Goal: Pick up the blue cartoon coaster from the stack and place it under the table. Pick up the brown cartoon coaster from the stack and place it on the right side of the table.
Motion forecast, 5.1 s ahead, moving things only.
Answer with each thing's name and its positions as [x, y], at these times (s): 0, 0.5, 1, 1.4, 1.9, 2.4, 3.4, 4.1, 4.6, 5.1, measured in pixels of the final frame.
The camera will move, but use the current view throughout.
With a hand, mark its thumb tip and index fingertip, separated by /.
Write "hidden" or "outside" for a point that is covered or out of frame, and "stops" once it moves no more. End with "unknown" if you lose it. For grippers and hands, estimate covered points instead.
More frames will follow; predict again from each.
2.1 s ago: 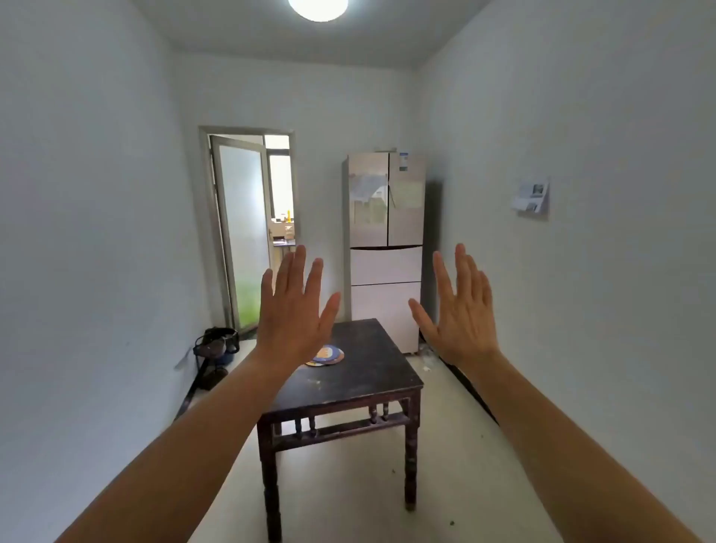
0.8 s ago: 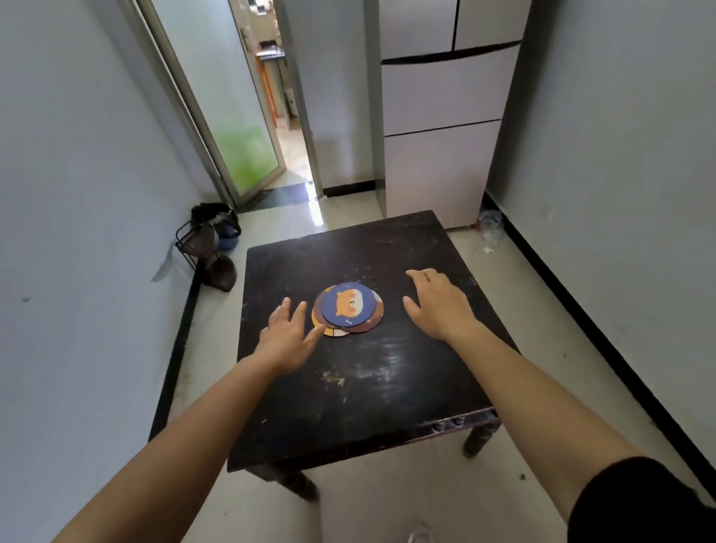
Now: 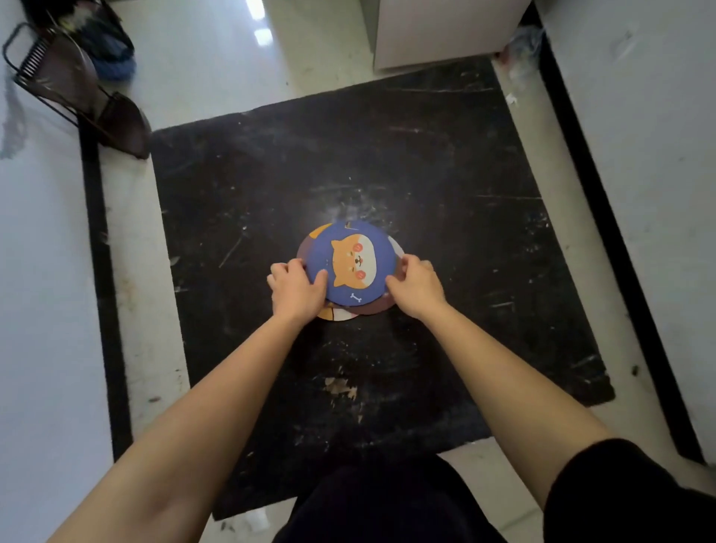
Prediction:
blue cartoon dog coaster: [350, 262] [363, 272] [401, 396] [408, 407] stops
brown cartoon bear coaster: [369, 278] [369, 278] [369, 278] [369, 278] [369, 278] [365, 273] [600, 263] [570, 169] [513, 220] [508, 234]
left hand: [323, 272]/[301, 265] [325, 281]/[315, 270] [361, 412]/[360, 410] [366, 420]/[360, 413] [346, 335]/[328, 315] [338, 288]/[334, 275] [584, 277]/[596, 276] [551, 192]/[544, 194] [510, 254]/[505, 258] [512, 268]/[506, 278]
right hand: [389, 279]/[402, 264] [398, 274]/[404, 270] [439, 389]/[441, 385] [451, 402]/[453, 388] [434, 331]/[439, 305] [401, 287]/[418, 258] [650, 253]/[636, 245] [610, 135]/[597, 133] [528, 182]/[516, 183] [513, 194]/[504, 193]

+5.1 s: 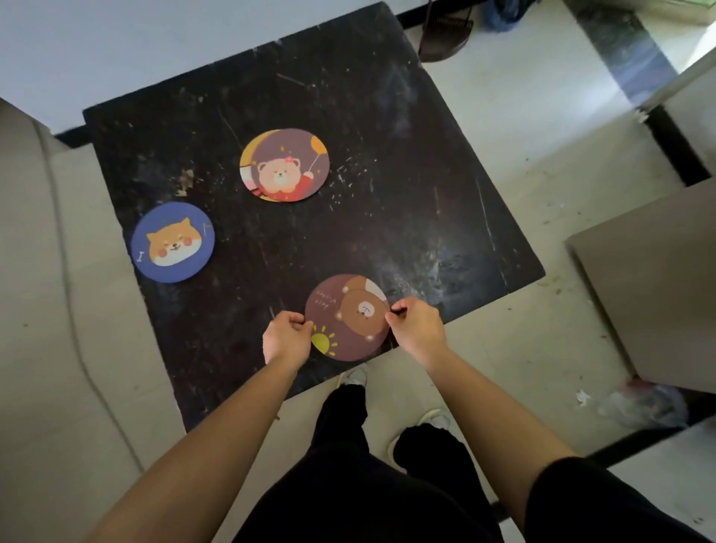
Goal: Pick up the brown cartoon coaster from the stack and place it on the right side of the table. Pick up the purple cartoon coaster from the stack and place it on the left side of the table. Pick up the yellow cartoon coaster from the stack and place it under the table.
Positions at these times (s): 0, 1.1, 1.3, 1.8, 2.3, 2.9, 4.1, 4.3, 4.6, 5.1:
purple coaster with pink bear: [289, 165] [289, 165] [289, 165] [289, 165] [289, 165] [289, 163] [417, 140] [417, 137] stops
yellow cartoon rabbit coaster: [275, 165] [275, 165] [275, 165] [275, 165] [275, 165] [275, 165] [275, 165] [275, 165] [275, 165] [300, 162]
left hand: [311, 322]/[303, 321] [627, 61]/[577, 35] [622, 20]/outside [458, 27]/[409, 37] [350, 113]/[323, 145] [307, 166]/[311, 203] [441, 163]/[439, 171] [429, 164]/[425, 183] [354, 166]/[345, 193] [317, 169]/[312, 187]
right hand: [387, 313]/[392, 311] outside outside outside [352, 38]/[323, 34] [295, 131]/[270, 135] [412, 102]/[402, 110] [402, 100]/[381, 102] [335, 113]/[309, 110] [296, 123]/[286, 129]

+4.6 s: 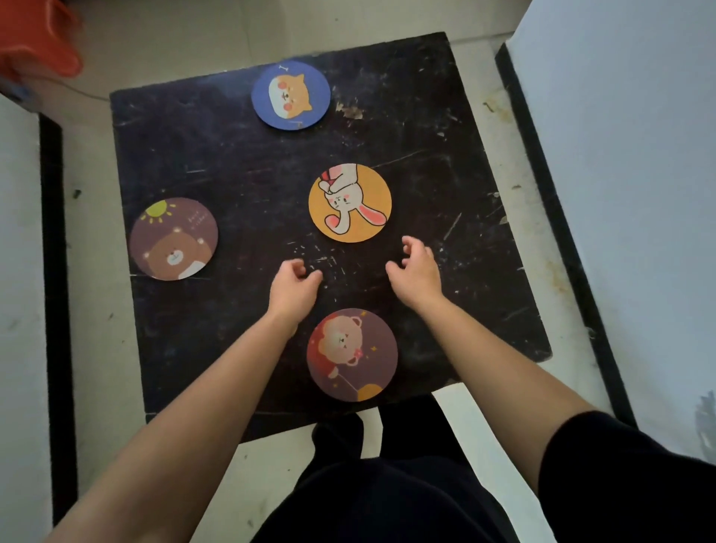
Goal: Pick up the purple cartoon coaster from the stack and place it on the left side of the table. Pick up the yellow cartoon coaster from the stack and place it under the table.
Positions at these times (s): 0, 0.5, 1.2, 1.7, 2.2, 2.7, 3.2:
yellow cartoon rabbit coaster: [350, 203] [354, 222] [435, 247] [523, 207] [541, 151] [473, 135] [461, 196]
left hand: [318, 271]/[300, 260] [324, 231]/[316, 227] [388, 260]/[391, 256] [491, 227]/[487, 227] [524, 195]/[524, 189] [475, 174]/[478, 170] [486, 216]/[485, 220]
right hand: [389, 263]/[404, 238] [385, 219]/[393, 213] [484, 253]/[481, 246] [580, 196]/[562, 192] [587, 118]/[568, 120] [492, 96]/[482, 101] [465, 164]/[453, 166]

